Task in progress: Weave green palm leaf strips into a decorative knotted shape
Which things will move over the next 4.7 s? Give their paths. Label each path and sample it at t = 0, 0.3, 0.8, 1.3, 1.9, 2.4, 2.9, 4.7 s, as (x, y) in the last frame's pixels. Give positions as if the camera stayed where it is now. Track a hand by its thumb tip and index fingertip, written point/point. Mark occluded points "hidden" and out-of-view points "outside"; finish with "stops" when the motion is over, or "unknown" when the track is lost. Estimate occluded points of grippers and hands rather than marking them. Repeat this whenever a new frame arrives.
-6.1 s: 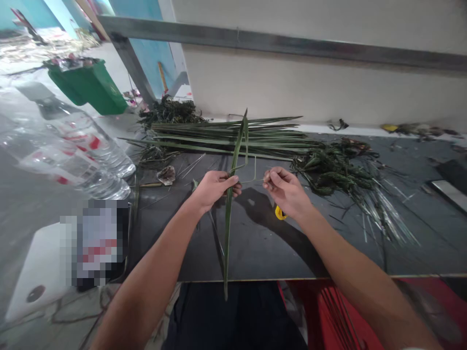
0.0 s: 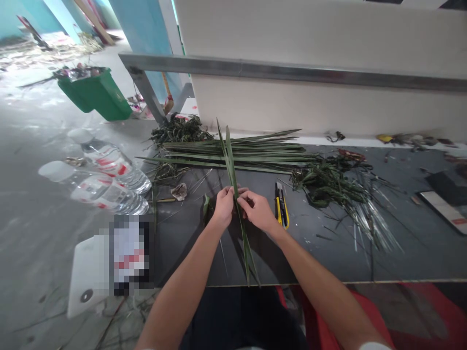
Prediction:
long green palm leaf strip: (236, 199) (233, 196) (222, 214) (210, 233) (214, 231) (212, 219) (213, 215) (230, 206)
long green palm leaf strip: (239, 206) (242, 205) (258, 189) stops
left hand: (237, 186)/(239, 187) (235, 185)/(238, 187) (229, 194)/(224, 186) (213, 243)/(215, 230) (228, 169)/(230, 164) (232, 162)/(235, 160) (230, 159)/(229, 162) (192, 138)/(192, 139)
right hand: (238, 200)/(239, 206) (244, 199)/(246, 205) (261, 185)/(263, 184) (237, 162)/(242, 171) (226, 182)/(225, 190) (230, 167)/(233, 174) (227, 161)/(231, 164) unknown

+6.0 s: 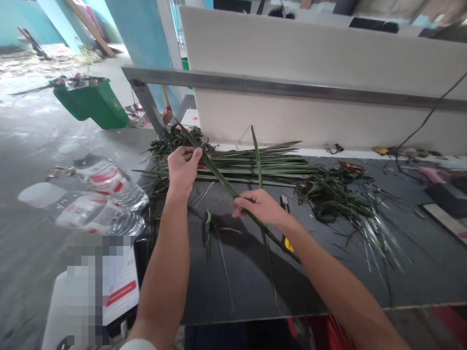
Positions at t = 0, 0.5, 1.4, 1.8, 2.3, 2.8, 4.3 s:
long green palm leaf strip: (241, 201) (246, 199) (272, 206) (274, 199) (276, 200) (273, 200) (268, 209)
long green palm leaf strip: (263, 211) (263, 211) (263, 211) (263, 211) (263, 211) (273, 204) (269, 210)
left hand: (205, 146)/(198, 152) (201, 150)/(197, 154) (251, 185)/(250, 187) (266, 219)/(265, 222) (276, 225)/(272, 222) (274, 228)/(271, 226) (277, 224)/(265, 218)
right hand: (234, 200)/(235, 212) (241, 198)/(243, 207) (268, 189)/(270, 194) (270, 180)/(273, 185) (274, 183)/(277, 189) (270, 193)/(274, 195) (264, 190)/(269, 189)

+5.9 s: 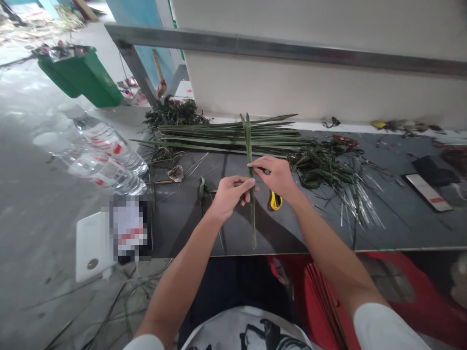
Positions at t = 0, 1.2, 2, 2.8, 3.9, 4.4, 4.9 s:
long green palm leaf strip: (251, 180) (262, 140) (168, 199) (202, 170) (215, 169) (231, 180) (227, 178)
long green palm leaf strip: (251, 180) (264, 138) (170, 198) (203, 170) (215, 170) (231, 180) (227, 178)
small woven palm leaf knot: (203, 190) (203, 190) hidden (228, 179) (244, 171) (251, 165) (252, 165)
left hand: (258, 180)/(255, 187) (93, 195)/(97, 197) (184, 163)/(184, 163) (210, 167)/(210, 165) (221, 167)/(219, 165) (237, 176)/(237, 180) (232, 177)/(230, 184)
right hand: (255, 169)/(247, 169) (317, 46)/(300, 55) (166, 199)/(178, 199) (232, 183)/(230, 176) (245, 175)/(249, 169) (248, 170)/(256, 165) (250, 169)/(257, 165)

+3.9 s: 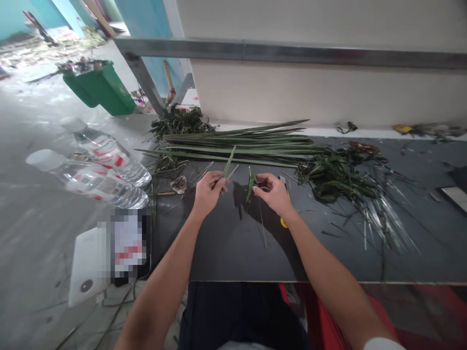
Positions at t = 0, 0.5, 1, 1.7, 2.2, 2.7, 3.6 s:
long green palm leaf strip: (220, 181) (237, 192) (233, 191) (234, 192) (233, 193) (228, 188) (219, 186)
long green palm leaf strip: (220, 181) (237, 192) (233, 191) (234, 192) (233, 193) (228, 188) (219, 186)
small woven palm leaf knot: (251, 183) (259, 176) (260, 176) (258, 177) (259, 175) (255, 178) (250, 183)
left hand: (227, 179)/(225, 176) (243, 189)/(243, 192) (238, 189)/(236, 197) (239, 190)/(237, 198) (237, 192)/(236, 198) (233, 185)/(232, 194) (221, 174)/(222, 178)
right hand: (253, 188)/(256, 180) (256, 182)/(264, 176) (258, 180)/(266, 176) (257, 181)/(264, 176) (258, 182)/(264, 176) (258, 183)/(258, 172) (252, 189)/(250, 177)

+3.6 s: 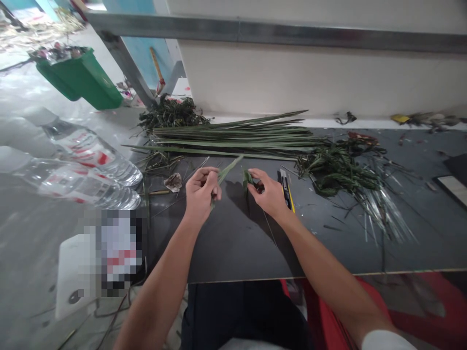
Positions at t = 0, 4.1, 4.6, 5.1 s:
long green palm leaf strip: (216, 183) hidden hidden (207, 215)
long green palm leaf strip: (216, 183) (196, 221) stops

